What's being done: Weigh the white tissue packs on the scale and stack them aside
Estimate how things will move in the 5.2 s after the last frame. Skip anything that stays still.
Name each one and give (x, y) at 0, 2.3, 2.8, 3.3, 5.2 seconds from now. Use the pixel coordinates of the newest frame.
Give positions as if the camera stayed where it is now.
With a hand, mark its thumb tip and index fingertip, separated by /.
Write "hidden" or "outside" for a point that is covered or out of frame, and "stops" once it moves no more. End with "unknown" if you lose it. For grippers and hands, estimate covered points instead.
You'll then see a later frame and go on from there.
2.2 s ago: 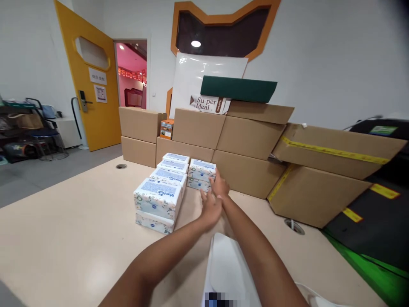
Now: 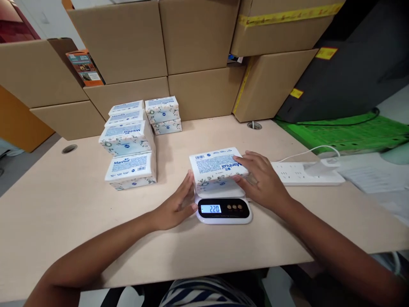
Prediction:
right hand: (231, 177)/(230, 159) (246, 180)/(259, 152) (277, 159)/(273, 146) (275, 163)/(271, 146) (228, 189)/(230, 172)

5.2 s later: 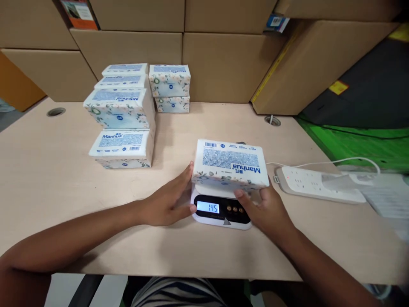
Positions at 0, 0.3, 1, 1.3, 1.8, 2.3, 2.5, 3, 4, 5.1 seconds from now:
white Manhua tissue pack: (230, 165) (229, 162) (174, 120) (168, 115) (166, 113) (166, 116) (166, 116) (169, 113) stops
white Manhua tissue pack: (122, 148) (122, 148) (122, 148) (122, 148) (122, 148) (122, 148) (122, 148) (119, 154) (223, 158) (232, 158)
right hand: (231, 189)/(236, 168) (230, 183)/(258, 152) (186, 125)/(173, 112) (170, 125)/(168, 111) (165, 122)/(166, 111) (164, 124)/(166, 113) (166, 126)/(165, 108) (138, 174)/(136, 159) (246, 178)/(248, 156) (290, 173)/(289, 151)

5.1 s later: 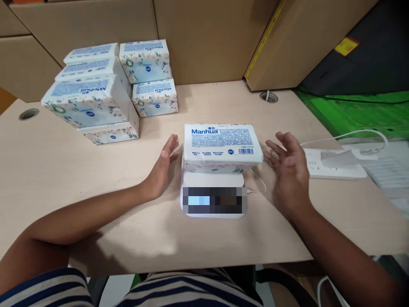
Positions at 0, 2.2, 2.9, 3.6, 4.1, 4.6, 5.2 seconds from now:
white Manhua tissue pack: (221, 148) (221, 148) (183, 85) (159, 80) (142, 76) stops
white Manhua tissue pack: (87, 101) (87, 101) (87, 101) (87, 101) (91, 113) (155, 91) (216, 153)
right hand: (282, 159)/(281, 134) (301, 160)/(287, 134) (183, 100)/(198, 66) unknown

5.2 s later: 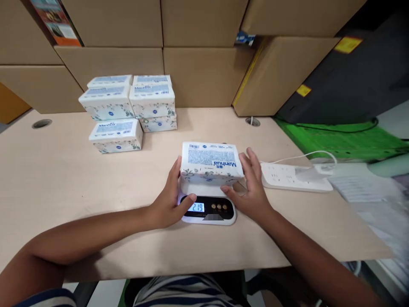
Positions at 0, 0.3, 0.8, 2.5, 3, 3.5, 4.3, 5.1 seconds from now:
white Manhua tissue pack: (210, 165) (214, 163) (215, 162) (215, 162) (210, 166) (165, 139) (154, 136) (154, 138)
left hand: (195, 195)/(182, 156) (187, 185)/(187, 155) (175, 174)/(184, 156) unknown
right hand: (220, 187)/(240, 153) (218, 191)/(246, 152) (226, 189)/(265, 154) (227, 184)/(262, 151) (228, 178)/(248, 150) (180, 147)/(177, 132) (167, 143)/(167, 131) (166, 143)/(165, 132)

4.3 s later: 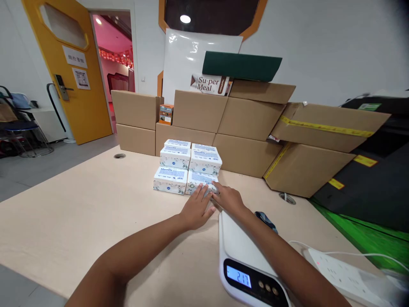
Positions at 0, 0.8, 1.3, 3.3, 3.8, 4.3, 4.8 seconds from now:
right hand: (213, 193)/(212, 183) (212, 193)/(211, 183) (212, 193)/(210, 183) (296, 236)/(278, 222) (303, 233)/(295, 218) (176, 191)/(179, 175) (167, 188)/(171, 180)

